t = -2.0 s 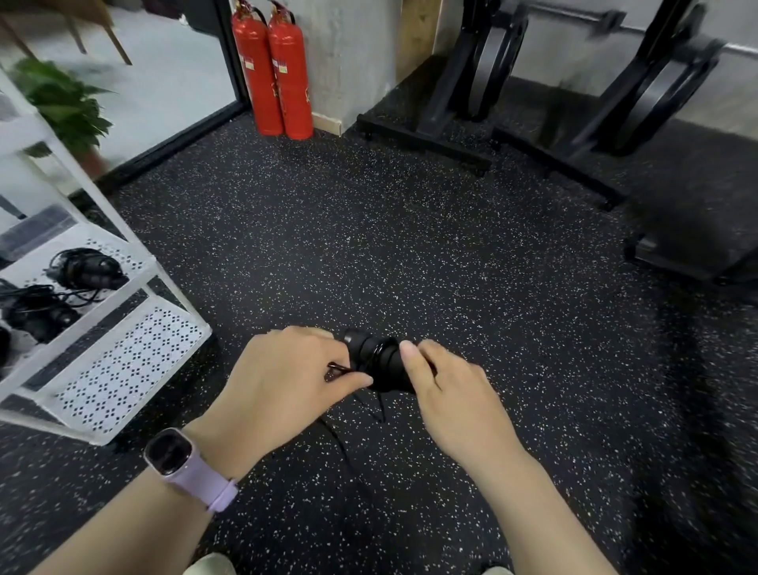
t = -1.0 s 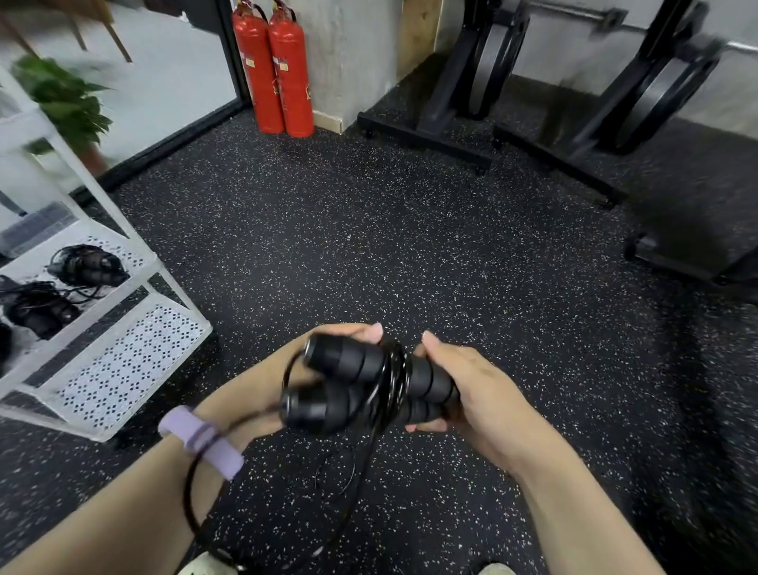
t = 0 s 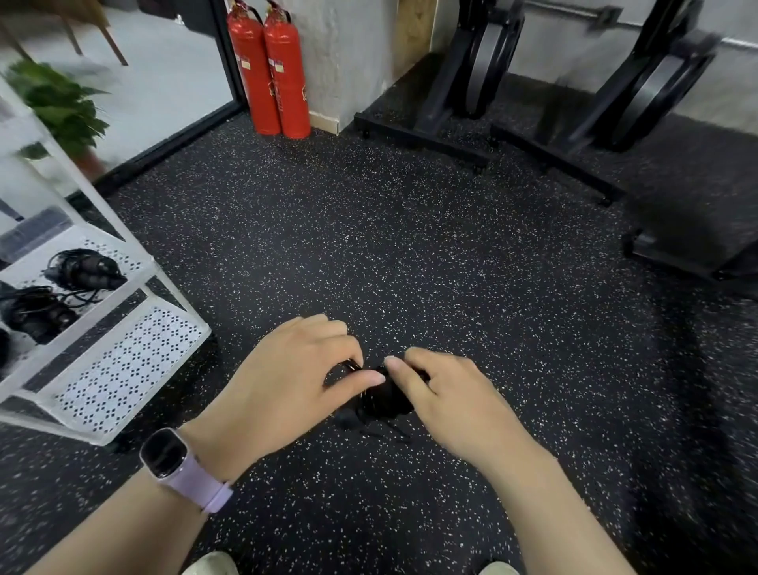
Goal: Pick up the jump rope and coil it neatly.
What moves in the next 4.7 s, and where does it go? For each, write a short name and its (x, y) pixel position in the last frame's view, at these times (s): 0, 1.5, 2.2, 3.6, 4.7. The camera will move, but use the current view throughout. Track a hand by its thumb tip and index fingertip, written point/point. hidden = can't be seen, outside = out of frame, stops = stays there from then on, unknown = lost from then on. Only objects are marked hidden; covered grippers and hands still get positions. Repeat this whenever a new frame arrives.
black jump rope: (379, 397) (397, 391) (389, 311) (381, 427) (389, 317)
left hand: (387, 369)/(359, 375) (372, 365)/(343, 370) (354, 333)/(342, 379) (368, 338)/(328, 377) (369, 341)/(367, 369)
right hand: (388, 358)/(413, 390) (405, 367)/(432, 391) (436, 302)/(379, 322) (421, 371)/(409, 380) (415, 317)/(382, 335)

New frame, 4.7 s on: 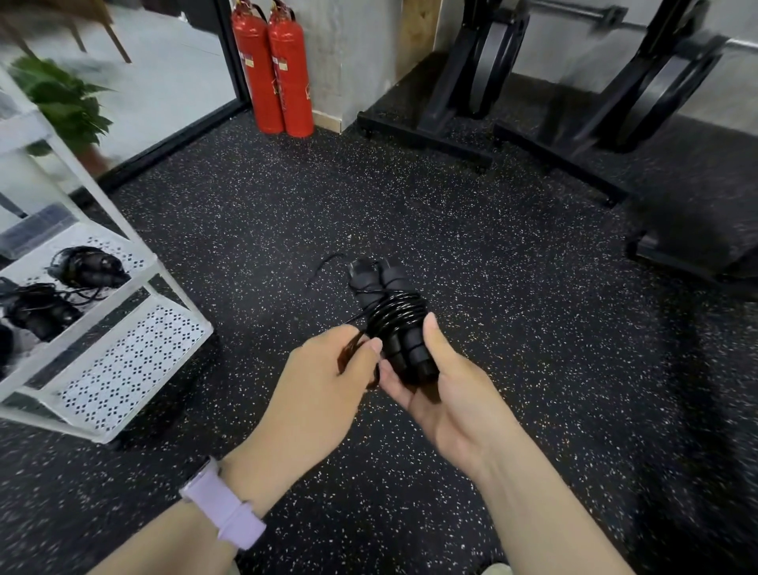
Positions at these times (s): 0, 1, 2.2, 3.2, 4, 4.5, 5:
black jump rope: (394, 318) (413, 361) (398, 375) (403, 382) (382, 363) (333, 332) (148, 308)
left hand: (374, 341)/(372, 370) (397, 369)/(406, 338) (388, 381)/(395, 361) (383, 391)/(377, 387) (357, 346)/(357, 359) (325, 312)/(339, 333) (155, 296)/(165, 315)
right hand: (421, 318)/(387, 336) (417, 317)/(364, 355) (404, 340)/(367, 366) (404, 354)/(378, 381) (380, 340)/(356, 359) (308, 357)/(336, 321) (157, 362)/(169, 279)

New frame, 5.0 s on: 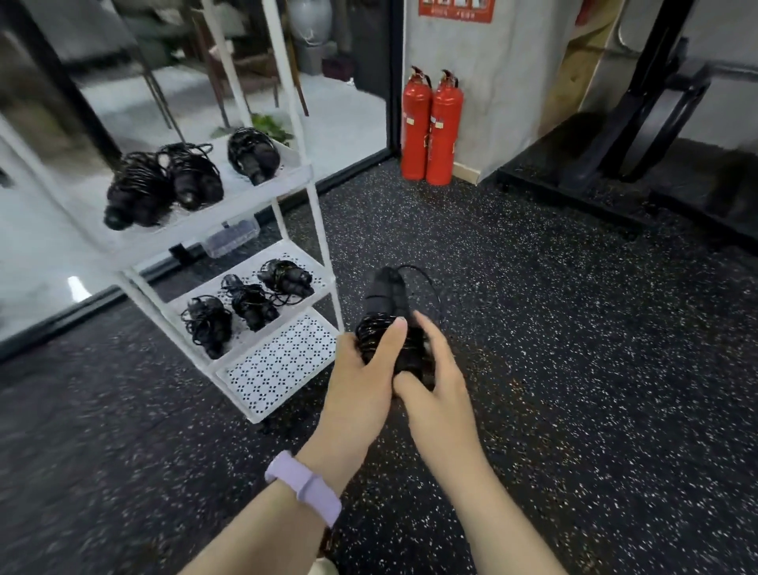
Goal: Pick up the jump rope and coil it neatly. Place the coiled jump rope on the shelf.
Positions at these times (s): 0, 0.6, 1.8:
black jump rope: (388, 330) (289, 388) (265, 369)
left hand: (399, 321)/(388, 336) (297, 380)/(297, 395) (257, 380)/(257, 380)
right hand: (399, 377)/(408, 308) (300, 413)/(296, 369) (295, 394)/(280, 372)

